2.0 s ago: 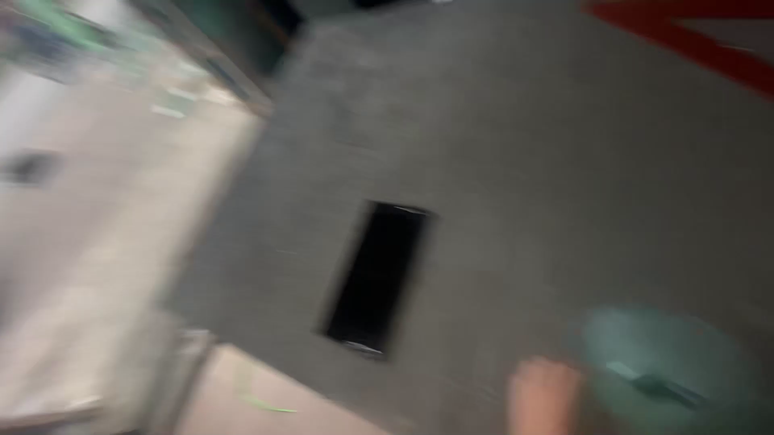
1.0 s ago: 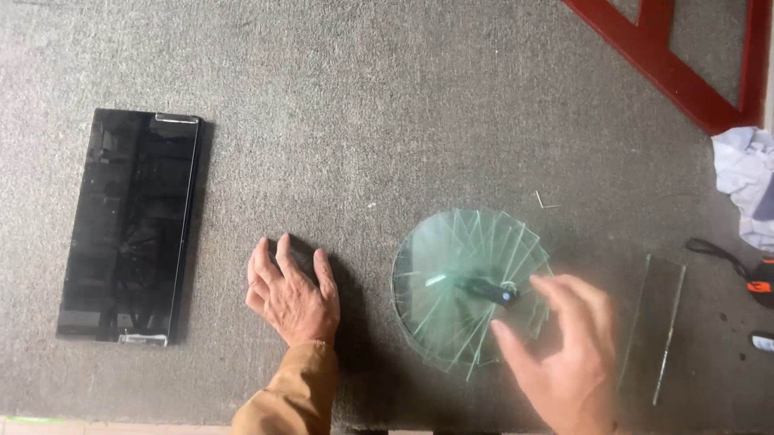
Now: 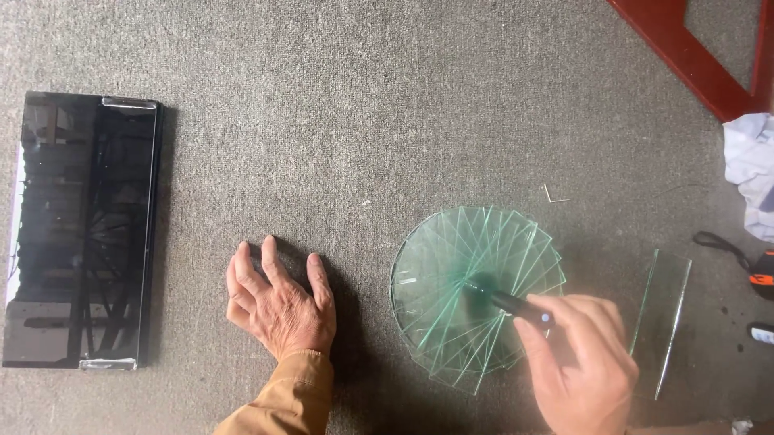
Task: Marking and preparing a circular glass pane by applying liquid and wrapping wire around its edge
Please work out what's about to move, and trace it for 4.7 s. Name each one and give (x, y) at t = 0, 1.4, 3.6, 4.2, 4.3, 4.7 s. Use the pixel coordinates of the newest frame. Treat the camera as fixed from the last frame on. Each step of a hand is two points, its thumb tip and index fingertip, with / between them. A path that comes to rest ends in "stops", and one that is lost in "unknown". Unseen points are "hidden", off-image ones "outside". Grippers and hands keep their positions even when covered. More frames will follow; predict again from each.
small black UV flashlight: (522, 309) (532, 313) (559, 308) (528, 313) (527, 313) (534, 313)
left hand: (315, 257)/(269, 241) (315, 257)/(271, 240) (355, 255)/(310, 228) (325, 260)/(271, 232) stops
right hand: (518, 319)/(535, 300) (532, 325)/(547, 307) (580, 323)/(585, 302) (532, 334)/(539, 306) (530, 333)/(538, 307) (537, 331)/(547, 306)

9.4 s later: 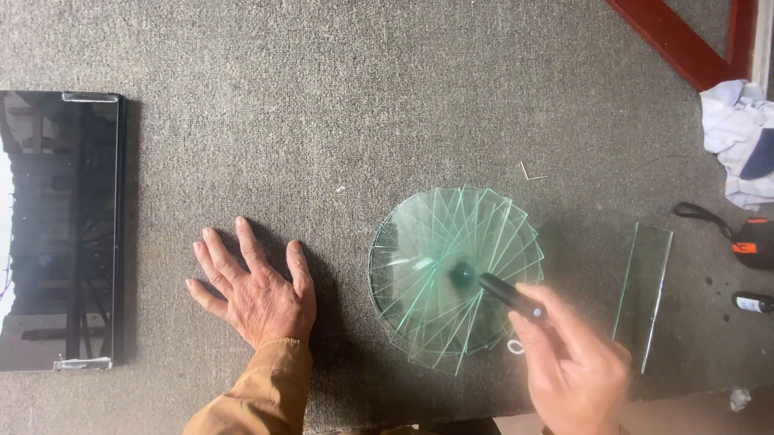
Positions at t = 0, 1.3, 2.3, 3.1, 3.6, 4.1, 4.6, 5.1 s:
small black UV flashlight: (513, 297) (499, 304) (495, 293) (492, 302) (508, 291) (501, 291) (491, 282) (478, 276)
right hand: (517, 313)/(522, 291) (503, 324)/(508, 299) (501, 312)/(498, 289) (499, 322)/(499, 294) (512, 311)/(514, 287) (507, 313)/(507, 287) (498, 301)/(494, 275) (481, 292)/(480, 267)

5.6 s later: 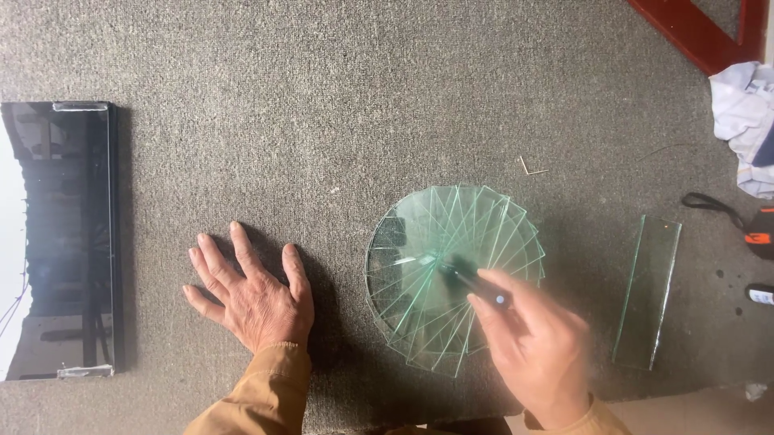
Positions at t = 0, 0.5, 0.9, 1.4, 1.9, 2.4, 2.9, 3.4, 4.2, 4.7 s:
small black UV flashlight: (484, 288) (486, 295) (502, 299) (506, 311) (512, 296) (507, 299) stops
right hand: (479, 301)/(480, 274) (485, 307)/(482, 277) (498, 313)/(501, 282) (499, 326)/(500, 298) (505, 309)/(511, 285) (498, 309)/(506, 286) stops

